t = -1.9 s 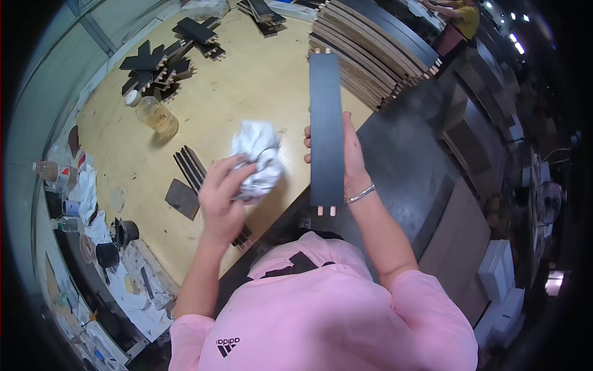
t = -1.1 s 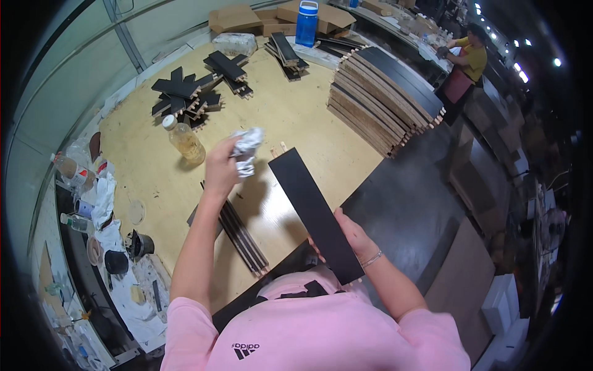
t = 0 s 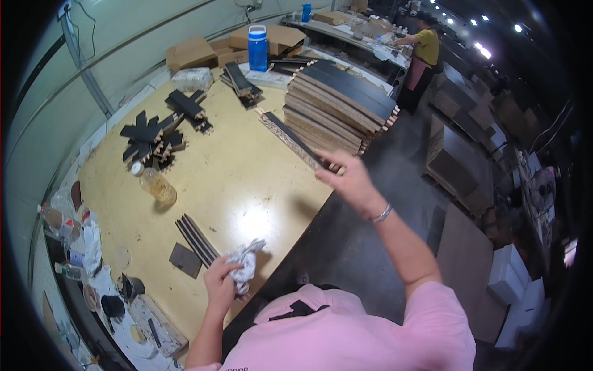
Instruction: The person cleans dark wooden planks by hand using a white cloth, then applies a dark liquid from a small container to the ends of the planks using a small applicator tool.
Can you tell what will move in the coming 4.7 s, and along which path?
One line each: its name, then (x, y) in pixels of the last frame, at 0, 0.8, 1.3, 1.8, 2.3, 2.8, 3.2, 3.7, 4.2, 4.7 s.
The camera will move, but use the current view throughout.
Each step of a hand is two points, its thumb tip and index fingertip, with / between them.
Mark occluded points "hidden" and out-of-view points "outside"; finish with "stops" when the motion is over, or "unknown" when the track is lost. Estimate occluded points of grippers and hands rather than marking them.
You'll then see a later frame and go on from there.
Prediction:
dark wooden plank with dowels: (298, 144) (353, 75) (351, 80) hidden hidden hidden hidden hidden hidden hidden
dark wooden plank with dowels: hidden hidden hidden (215, 252) (233, 237) (265, 217) (249, 237) (251, 230) (259, 211) (242, 231)
white cloth: (244, 265) (239, 267) (242, 272) (221, 303) (190, 302) (271, 296) (254, 235) (280, 262) (301, 298) (264, 237)
left hand: (229, 276)/(239, 265) (228, 279)/(233, 270) (233, 286)/(238, 275) (203, 303)/(201, 292) (182, 301)/(172, 284) (259, 300)/(266, 289) (249, 240)/(250, 227) (282, 265)/(284, 255) (287, 302)/(296, 293) (267, 255)/(271, 240)
right hand: (318, 171)/(318, 156) (356, 81)/(360, 74) (354, 80)/(355, 74) (233, 247)/(233, 235) (243, 234)/(236, 239) (280, 204)/(259, 220) (261, 224)/(245, 230) (261, 220)/(244, 229) (267, 200)/(249, 214) (265, 221)/(243, 224)

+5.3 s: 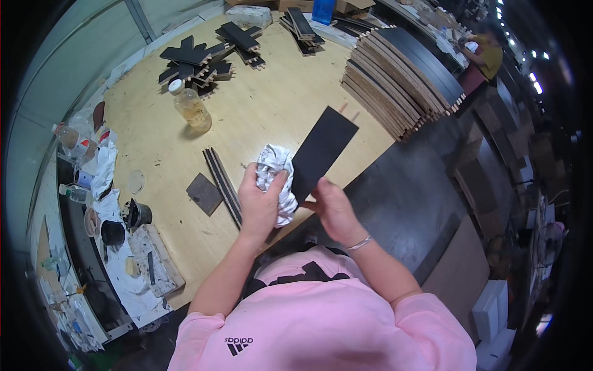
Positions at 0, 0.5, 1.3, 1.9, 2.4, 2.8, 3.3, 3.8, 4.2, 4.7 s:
dark wooden plank with dowels: (313, 162) (297, 175) (290, 190) (294, 204) (295, 213) (298, 210) (310, 173) (339, 172) (330, 164) (322, 157)
white cloth: (277, 181) (281, 177) (260, 162) (289, 171) (264, 160) (226, 143) (293, 186) (256, 193) (303, 214) (261, 199)
left hand: (282, 170)/(274, 168) (284, 171)/(276, 166) (264, 151)/(230, 142) (294, 174)/(286, 140) (279, 164)/(272, 133) (234, 144)/(225, 126) (309, 184)/(309, 182) (262, 184)/(265, 180) (315, 220)/(314, 212) (257, 192)/(266, 185)
right hand: (329, 174)/(299, 187) (312, 183)/(312, 195) (301, 200)/(311, 209) (305, 213)/(317, 216) (308, 226)/(312, 224) (315, 224)/(319, 223) (312, 204)/(315, 201) (342, 177)/(336, 175) (335, 168)/(329, 167) (333, 153)/(305, 158)

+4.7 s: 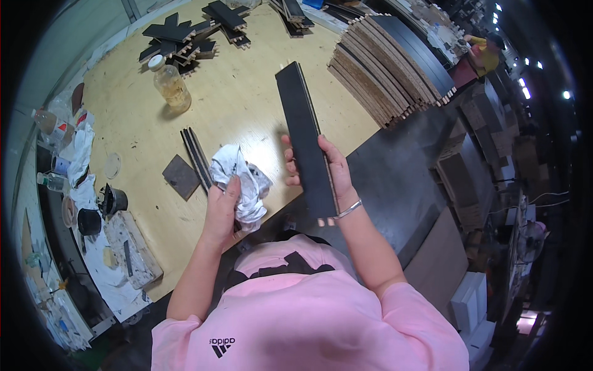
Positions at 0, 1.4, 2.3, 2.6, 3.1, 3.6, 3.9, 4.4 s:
dark wooden plank with dowels: (308, 139) (191, 181) (191, 199) (200, 201) (198, 200) (186, 193) (174, 185) (175, 185)
white cloth: (241, 183) (190, 175) stops
black-stained applicator blade: (107, 198) (107, 198) (103, 206) (106, 200) (111, 197) (107, 208) (126, 239) (155, 269)
left hand: (237, 176)/(246, 168) (129, 265)/(126, 261) (103, 209)/(101, 210) (107, 203)/(106, 204) (114, 201)/(112, 205) (102, 214)/(104, 216) (120, 242)/(122, 238) (155, 270)/(149, 260)
right hand: (318, 136)/(288, 140) (192, 181)/(185, 184) (192, 212)/(189, 199) (200, 216)/(199, 202) (197, 216)/(198, 202) (184, 201)/(183, 197) (172, 192)/(170, 189) (174, 196)/(169, 191)

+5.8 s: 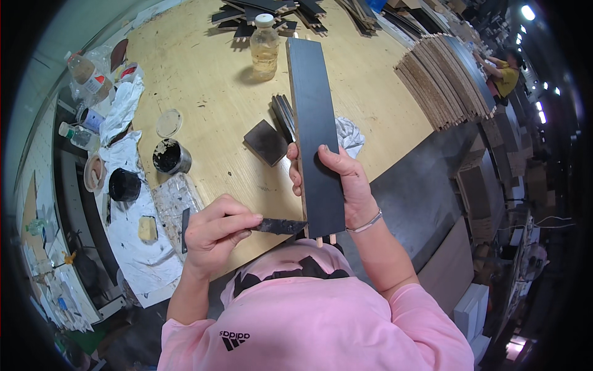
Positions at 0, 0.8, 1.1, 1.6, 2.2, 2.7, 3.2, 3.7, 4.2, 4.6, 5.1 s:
dark wooden plank with dowels: (317, 135) (333, 131) (338, 133) (341, 137) (337, 138) (315, 165) (335, 172) (380, 161) (335, 153) (343, 162) (351, 162)
black-stained applicator blade: (276, 225) (277, 222) (279, 218) (284, 224) (280, 215) (164, 148) (166, 152) (166, 152) (160, 161) (164, 157) (169, 150)
left hand: (255, 233)/(260, 218) (249, 227)/(260, 223) (252, 226)/(262, 223) (257, 228)/(267, 225) (252, 222)/(260, 217) (157, 160)/(156, 158) (226, 143)/(223, 130) (233, 133)/(234, 127) (159, 166)/(155, 167) (166, 161)/(164, 161) (172, 156)/(168, 159)
right hand: (322, 145)/(300, 141) (336, 140)/(317, 140) (341, 143)/(319, 139) (345, 145)/(321, 145) (341, 146)/(317, 147) (320, 190)/(312, 180) (342, 202)/(329, 194) (387, 181)/(368, 177) (349, 177)/(332, 176) (354, 183)/(338, 180) (360, 184)/(346, 179)

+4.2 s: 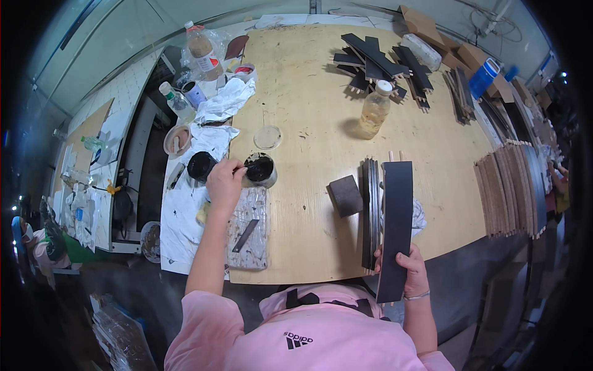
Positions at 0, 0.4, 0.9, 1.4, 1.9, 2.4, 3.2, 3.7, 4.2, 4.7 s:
dark wooden plank with dowels: (397, 232) (399, 241) (406, 243) (373, 218) (293, 172) (294, 171) (295, 172) (311, 185) (363, 240) (378, 274)
black-stained applicator blade: (248, 168) (252, 165) (259, 162) (264, 164) (265, 165) (270, 161) (269, 167) (261, 169) (289, 197) (332, 233)
left hand: (245, 171)/(240, 170) (252, 169)/(250, 168) (259, 167)/(254, 168) (262, 169)/(257, 168) (265, 173)/(263, 171) (267, 173)/(265, 172) (263, 169)/(261, 169) (251, 169)/(251, 171) (270, 195)/(276, 193) (318, 238)/(321, 225)
right hand: (399, 256)/(385, 248) (400, 263)/(389, 253) (404, 264)/(395, 255) (357, 237)/(360, 225) (275, 188)/(295, 171) (274, 188)/(293, 172) (276, 185)/(294, 170) (304, 188)/(305, 188) (374, 252)/(358, 255) (391, 293)/(370, 293)

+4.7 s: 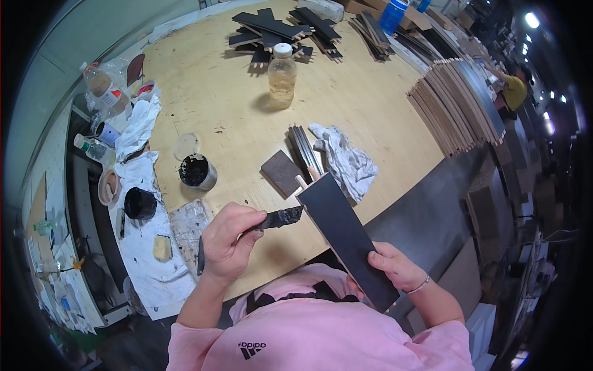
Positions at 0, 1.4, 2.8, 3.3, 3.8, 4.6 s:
dark wooden plank with dowels: (348, 239) (348, 247) (347, 249) (350, 250) (353, 251) (392, 231)
black-stained applicator blade: (276, 219) (283, 237) (275, 239) (283, 244) (252, 220) (199, 172)
left hand: (266, 230)/(262, 216) (266, 238)/(265, 227) (264, 241)/(265, 230) (266, 240)/(266, 229) (237, 225)/(236, 214) (200, 178)/(195, 166)

